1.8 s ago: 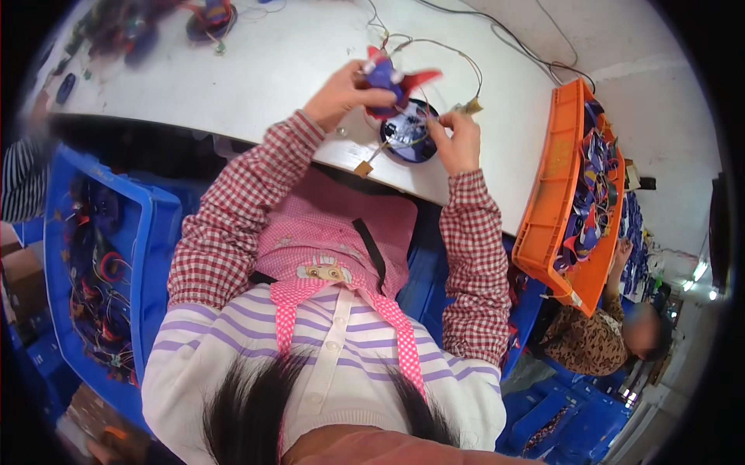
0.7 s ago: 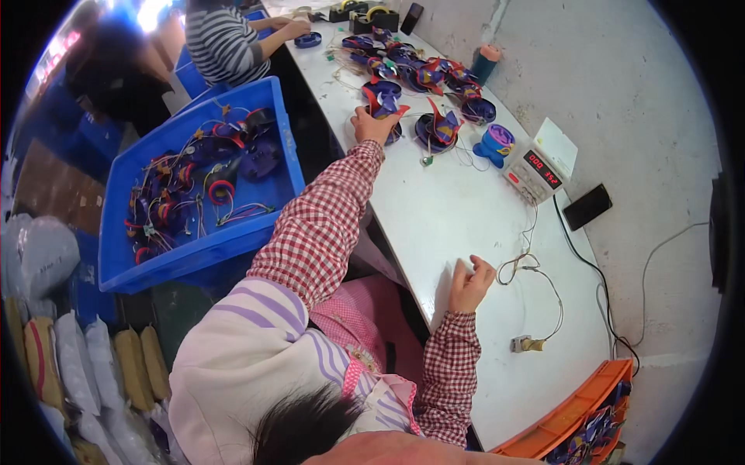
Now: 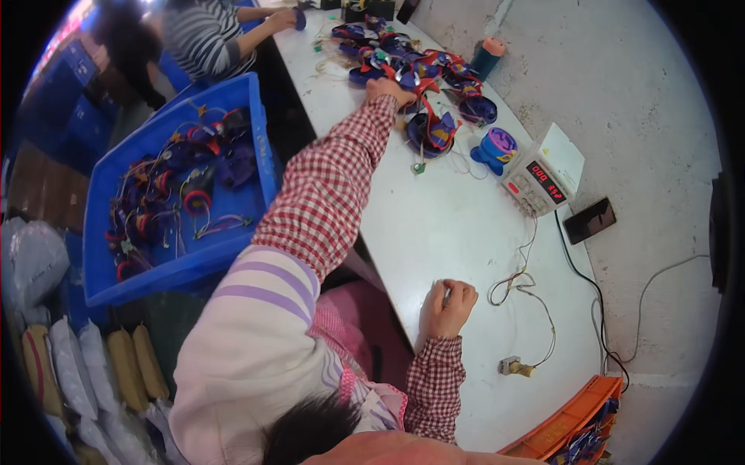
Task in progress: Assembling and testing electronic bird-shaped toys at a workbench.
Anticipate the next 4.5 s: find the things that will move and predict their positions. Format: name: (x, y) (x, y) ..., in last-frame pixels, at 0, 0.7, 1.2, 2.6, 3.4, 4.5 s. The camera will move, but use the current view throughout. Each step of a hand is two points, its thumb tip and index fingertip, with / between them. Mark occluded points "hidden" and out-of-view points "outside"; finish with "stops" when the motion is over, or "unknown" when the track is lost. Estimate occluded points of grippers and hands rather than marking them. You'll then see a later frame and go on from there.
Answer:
purple toy head with red wings: (198, 195) (198, 195) (207, 181) (155, 118) (448, 218) (393, 211)
round purple toy base: (237, 165) (237, 165) (239, 165) (393, 166) (466, 323) (471, 326)
left hand: (416, 94)/(380, 86) (179, 198)/(183, 182) (208, 199)/(225, 182) (171, 118)/(132, 88) (436, 221)/(459, 230) (456, 213)/(477, 201)
right hand: (441, 286)/(447, 282) (434, 274)/(444, 264) (251, 182)/(260, 173) (445, 173)/(439, 165) (485, 326)/(483, 324) (493, 367)/(509, 371)

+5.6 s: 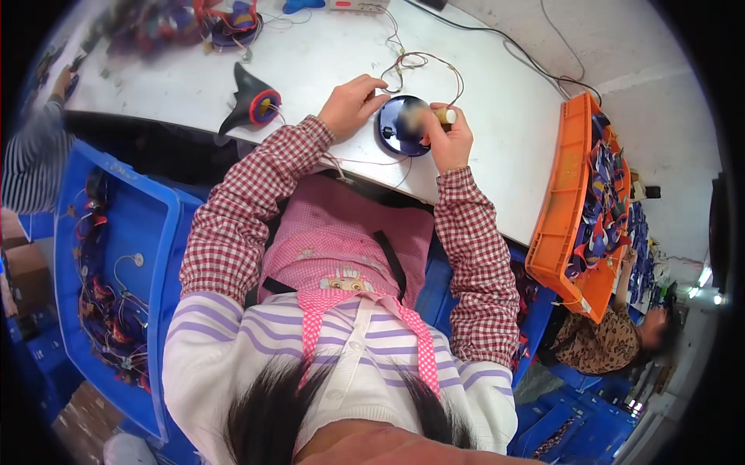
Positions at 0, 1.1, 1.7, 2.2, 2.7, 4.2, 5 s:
purple toy head with red wings: (253, 102) (253, 102) (253, 102) (247, 101) (273, 82) (326, 68) (326, 68)
wired battery test plug: (443, 116) (409, 126) (404, 116) (411, 123) (423, 117) (413, 116) (413, 116)
left hand: (386, 95)/(382, 82) (384, 107)/(383, 100) (300, 69)/(317, 47) (234, 135)/(264, 75) (273, 91)/(272, 78) (333, 105)/(331, 92) (329, 189)/(333, 179)
right hand: (423, 111)/(428, 108) (401, 131)/(404, 120) (396, 125)/(401, 121) (399, 125)/(407, 114) (414, 118)/(433, 101) (353, 95)/(351, 95) (347, 104)/(345, 102)

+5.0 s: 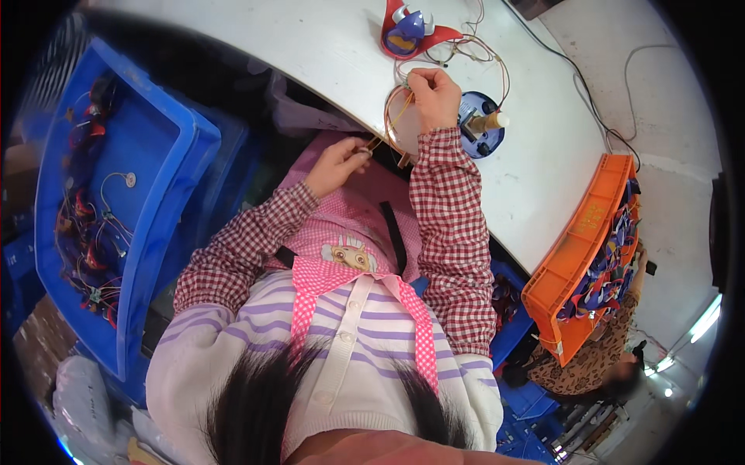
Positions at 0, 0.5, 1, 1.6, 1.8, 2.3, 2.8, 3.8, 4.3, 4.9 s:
left hand: (364, 155)/(370, 146) (361, 162)/(369, 158) (386, 153)/(389, 156) (391, 152)/(390, 157) (388, 148)/(388, 153) (384, 151)/(383, 156) (385, 158)/(384, 163) (386, 157)/(383, 164) (390, 156)/(387, 165) (393, 156)/(390, 165)
right hand: (415, 76)/(413, 74) (414, 76)/(414, 73) (418, 163)/(421, 148) (403, 156)/(403, 143) (400, 147)/(400, 131) (379, 66)/(378, 65) (381, 74)/(380, 74) (411, 124)/(412, 111) (406, 170)/(408, 160) (406, 169)/(408, 162)

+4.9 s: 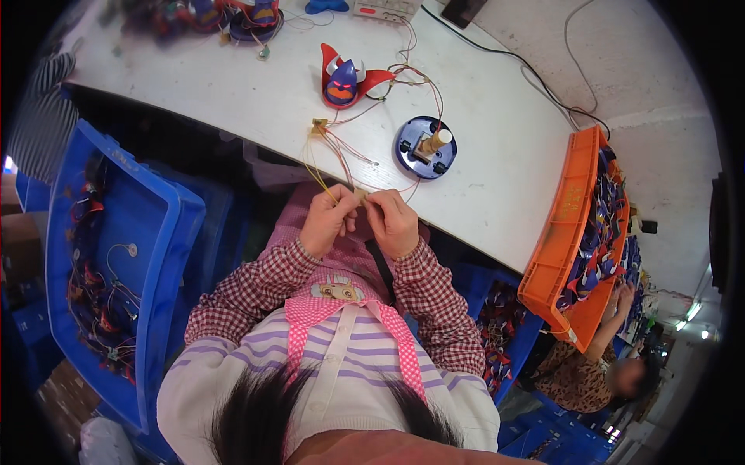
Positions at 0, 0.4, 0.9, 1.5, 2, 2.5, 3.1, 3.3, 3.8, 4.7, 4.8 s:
purple toy head with red wings: (346, 83) (346, 83) (346, 83) (346, 83) (346, 83) (346, 83) (346, 83) (346, 83) (338, 80) (392, 89) (418, 121)
wired battery test plug: (433, 143) (433, 143) (433, 143) (433, 143) (433, 143) (433, 136) (473, 136) (484, 136) (486, 144) stops

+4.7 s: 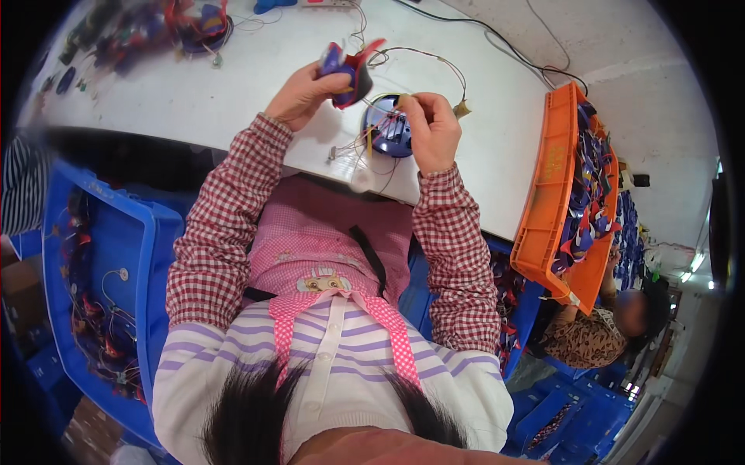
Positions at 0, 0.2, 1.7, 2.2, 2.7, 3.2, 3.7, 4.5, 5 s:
purple toy head with red wings: (346, 73) (380, 101) (134, 54) stops
round purple toy base: (390, 126) (390, 134) (143, 75) hidden hidden hidden hidden hidden hidden
purple toy head with red wings: hidden hidden hidden hidden (78, 236) (89, 222) (86, 224) (30, 263) hidden
round purple toy base: hidden hidden hidden hidden hidden hidden (97, 244) (91, 261) (274, 100)
left hand: (347, 79)/(349, 70) (386, 121)/(380, 95) (142, 65)/(130, 64) (61, 154)/(60, 154) (81, 261)/(77, 257) (70, 203)/(69, 186) (88, 241)/(78, 224) (41, 270)/(31, 249) unknown
right hand: (404, 106)/(408, 100) (417, 115)/(424, 109) (331, 130)/(334, 118) (335, 120)/(338, 114) (244, 123)/(240, 109) (106, 235)/(112, 226) (106, 240)/(112, 241) (100, 232)/(104, 231) (313, 83)/(306, 87)

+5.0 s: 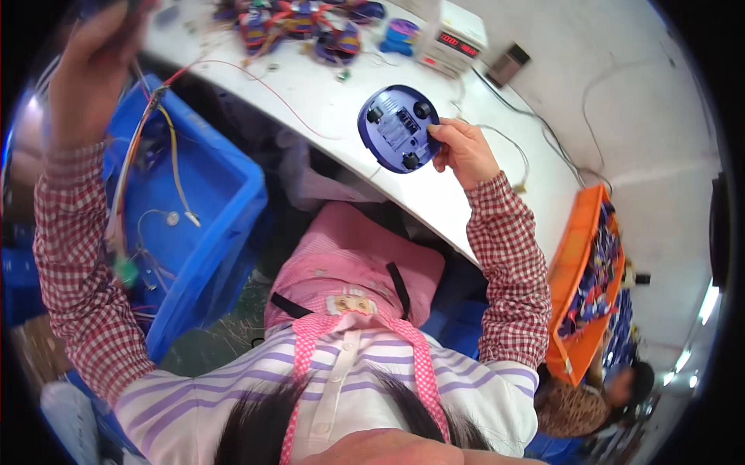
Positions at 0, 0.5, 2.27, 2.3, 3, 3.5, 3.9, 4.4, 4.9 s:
purple toy head with red wings: (111, 9) (395, 90) (378, 103) stops
round purple toy base: (399, 128) (441, 181) (456, 183) (456, 184) (462, 183) stops
wired battery test plug: (519, 187) (519, 187) (464, 187) (466, 185) stops
left hand: (131, 33)/(143, 13) (404, 112)/(379, 82) (440, 166)/(436, 160) (441, 167)/(436, 160) (321, 220)/(308, 200) (325, 214)/(325, 198) (325, 217)/(330, 205) (338, 218)/(343, 207) (335, 208)/(339, 200)
right hand: (432, 128)/(422, 129) (460, 166)/(459, 179) (458, 188)/(465, 179) (458, 188)/(466, 178) (401, 210)/(402, 192) (366, 152)/(364, 144) (368, 152)/(368, 147) stops

